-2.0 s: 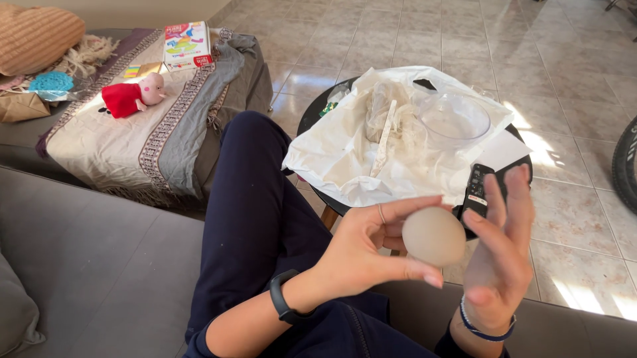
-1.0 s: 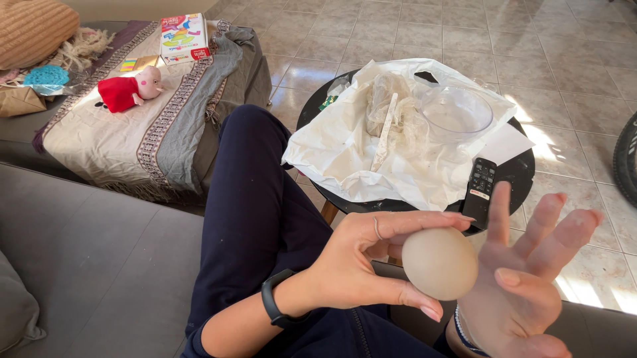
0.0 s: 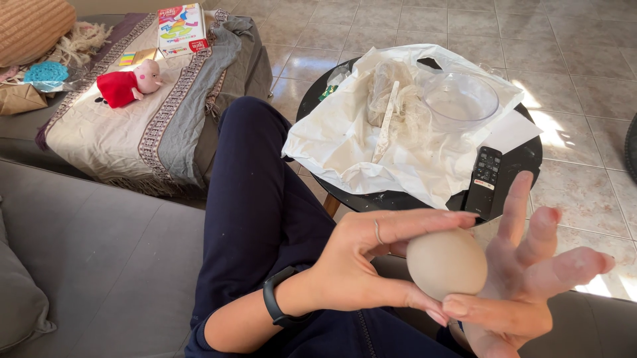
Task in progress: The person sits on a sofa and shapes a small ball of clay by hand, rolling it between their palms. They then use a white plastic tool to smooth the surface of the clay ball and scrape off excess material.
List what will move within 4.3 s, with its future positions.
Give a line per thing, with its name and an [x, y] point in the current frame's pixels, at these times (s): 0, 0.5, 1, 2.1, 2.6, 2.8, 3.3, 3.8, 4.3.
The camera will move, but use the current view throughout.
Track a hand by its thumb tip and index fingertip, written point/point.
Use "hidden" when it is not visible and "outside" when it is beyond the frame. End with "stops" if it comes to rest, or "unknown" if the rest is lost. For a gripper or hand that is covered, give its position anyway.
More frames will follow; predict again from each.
gray-beige clay ball: [446, 263] [428, 252] [435, 250] [436, 241] [436, 242] [435, 242] [423, 242] [410, 251] [405, 241]
left hand: [432, 307]/[451, 227] [407, 305]/[437, 207] [414, 294]/[442, 204] [429, 286]/[443, 199] [428, 288]/[442, 198] [431, 289]/[444, 201] [409, 283]/[433, 200] [396, 298]/[415, 200] [400, 273]/[405, 203]
right hand: outside/[446, 300] outside/[431, 293] [541, 351]/[495, 295] [513, 330]/[454, 261] [545, 334]/[471, 287] [507, 324]/[445, 268] [451, 311]/[417, 284] [529, 310]/[476, 279] [510, 276]/[450, 212]

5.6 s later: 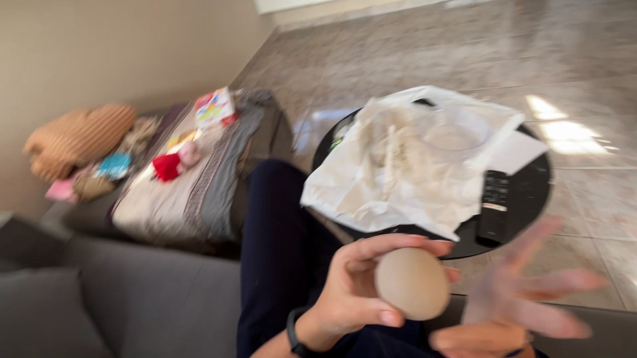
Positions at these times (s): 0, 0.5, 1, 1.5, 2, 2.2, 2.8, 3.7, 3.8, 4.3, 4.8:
gray-beige clay ball: [412, 283] [430, 297] [428, 295] [413, 273] [428, 280] [431, 288] [442, 312] [446, 314] stops
left hand: [393, 315]/[419, 239] [416, 345]/[432, 259] [411, 345]/[427, 259] [403, 319]/[413, 236] [419, 324]/[431, 245] [423, 337]/[435, 255] outside/[447, 281] outside/[445, 285] outside/[447, 286] outside/[442, 285] outside/[451, 287]
right hand: [444, 344]/[442, 347] [505, 342]/[442, 265] outside/[452, 324] [535, 357]/[470, 327] [520, 310]/[466, 271] [526, 330]/[477, 283] [538, 344]/[483, 294] outside/[504, 329] outside/[494, 317] [478, 357]/outside [547, 346]/[489, 304]

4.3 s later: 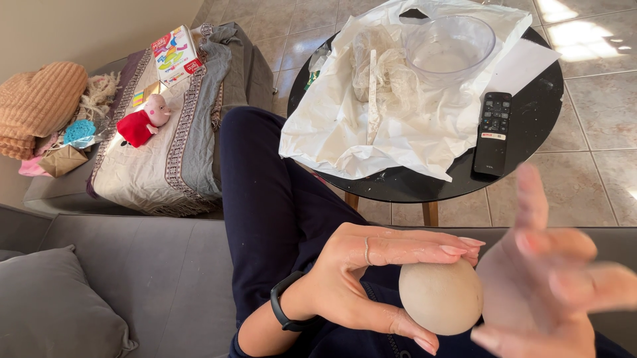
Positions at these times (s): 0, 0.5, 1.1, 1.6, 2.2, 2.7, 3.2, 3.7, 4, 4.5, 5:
gray-beige clay ball: [441, 295] [442, 300] [442, 300] [439, 298] [420, 290] [429, 305] [425, 323] [397, 286] [342, 236] [298, 182] [303, 183]
left hand: [423, 350]/[435, 262] [424, 356]/[446, 266] [424, 357]/[447, 268] [418, 352]/[436, 264] [399, 343]/[418, 264] [408, 354]/[433, 253] outside/[423, 289] [375, 321]/[417, 255] [319, 253]/[373, 209] [288, 187]/[308, 168] [297, 168]/[315, 171]
right hand: [477, 334]/[484, 337] [560, 321]/[492, 274] [578, 340]/[499, 296] [583, 357]/[510, 319] [459, 342]/[454, 348] [516, 349]/[455, 294] [436, 350]/[457, 354] [422, 262]/[429, 268] [391, 239]/[419, 216] [316, 187]/[328, 176] [288, 166]/[285, 156]

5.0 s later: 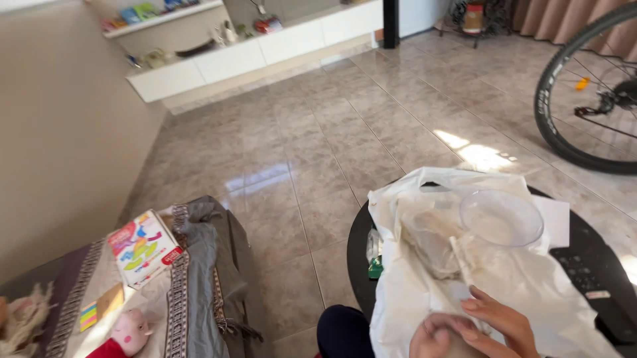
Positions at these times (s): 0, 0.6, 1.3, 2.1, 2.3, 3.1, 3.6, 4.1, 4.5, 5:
gray-beige clay ball: [460, 348] [473, 333] [505, 319] hidden hidden [432, 293] [420, 291] [421, 289] [422, 287] [425, 291]
white plastic knife: [464, 266] [464, 266] [464, 266] [464, 266] [464, 266] [485, 262] [573, 221] [565, 220] [565, 214] [557, 221]
left hand: [449, 330]/[464, 327] [429, 302]/[428, 262] [450, 294]/[485, 279] [448, 304]/[472, 273] [448, 299]/[493, 285] [403, 278]/[423, 270] [391, 282]/[409, 268] [394, 280]/[409, 269] [396, 277]/[412, 267] [402, 281]/[414, 270]
right hand: [469, 336]/[467, 326] [466, 349]/[451, 290] [518, 338]/[506, 334] [469, 333]/[473, 329] [476, 339]/[480, 338] [484, 275]/[499, 276] [574, 218]/[564, 212] [562, 221]/[567, 218] [568, 211]/[569, 211] [569, 215]/[563, 216]

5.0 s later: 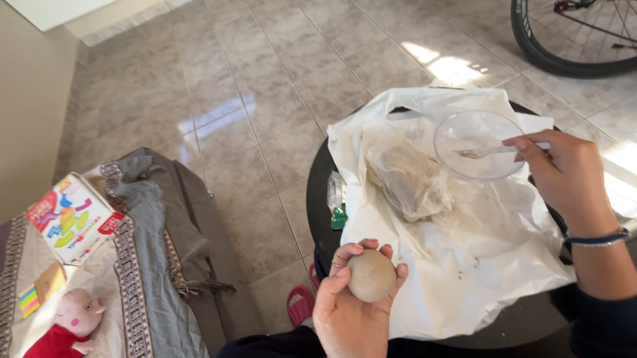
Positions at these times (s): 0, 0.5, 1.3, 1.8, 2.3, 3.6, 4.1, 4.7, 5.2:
white plastic knife: [501, 150] [503, 151] [522, 129] [507, 139] [497, 144] [521, 171] [535, 178] [524, 176] [516, 171]
left hand: [342, 270]/[355, 251] [347, 268]/[359, 250] [351, 268]/[361, 250] [353, 266]/[364, 250] stops
right hand: [514, 143]/[508, 144] [518, 144]/[513, 143] [537, 132]/[541, 131] [521, 135]/[520, 129] [512, 141]/[511, 138] [545, 162]/[524, 171] [568, 176]/[538, 177] [549, 174]/[527, 183] [535, 165]/[516, 177]

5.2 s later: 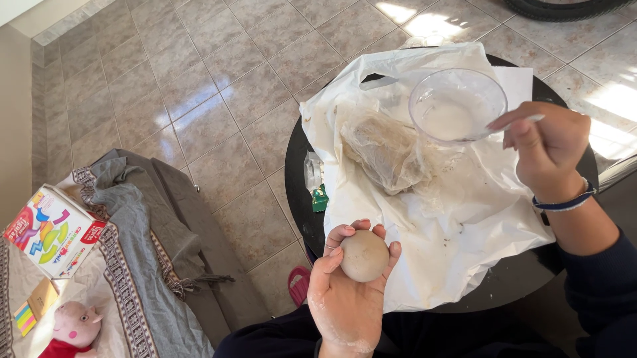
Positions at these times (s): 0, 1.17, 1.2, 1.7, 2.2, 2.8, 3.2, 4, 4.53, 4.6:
white plastic knife: [495, 131] [492, 102] [494, 101] [508, 117] [505, 135] [508, 141] [495, 141] [507, 141] [500, 138] [496, 136]
right hand: [514, 122]/[497, 137] [511, 87]/[504, 94] [515, 86]/[507, 92] [547, 87]/[522, 112] [540, 120]/[515, 131] [545, 134]/[515, 138] [525, 135]/[502, 141] [547, 129]/[514, 141] [535, 126]/[503, 140] [530, 123]/[502, 138]

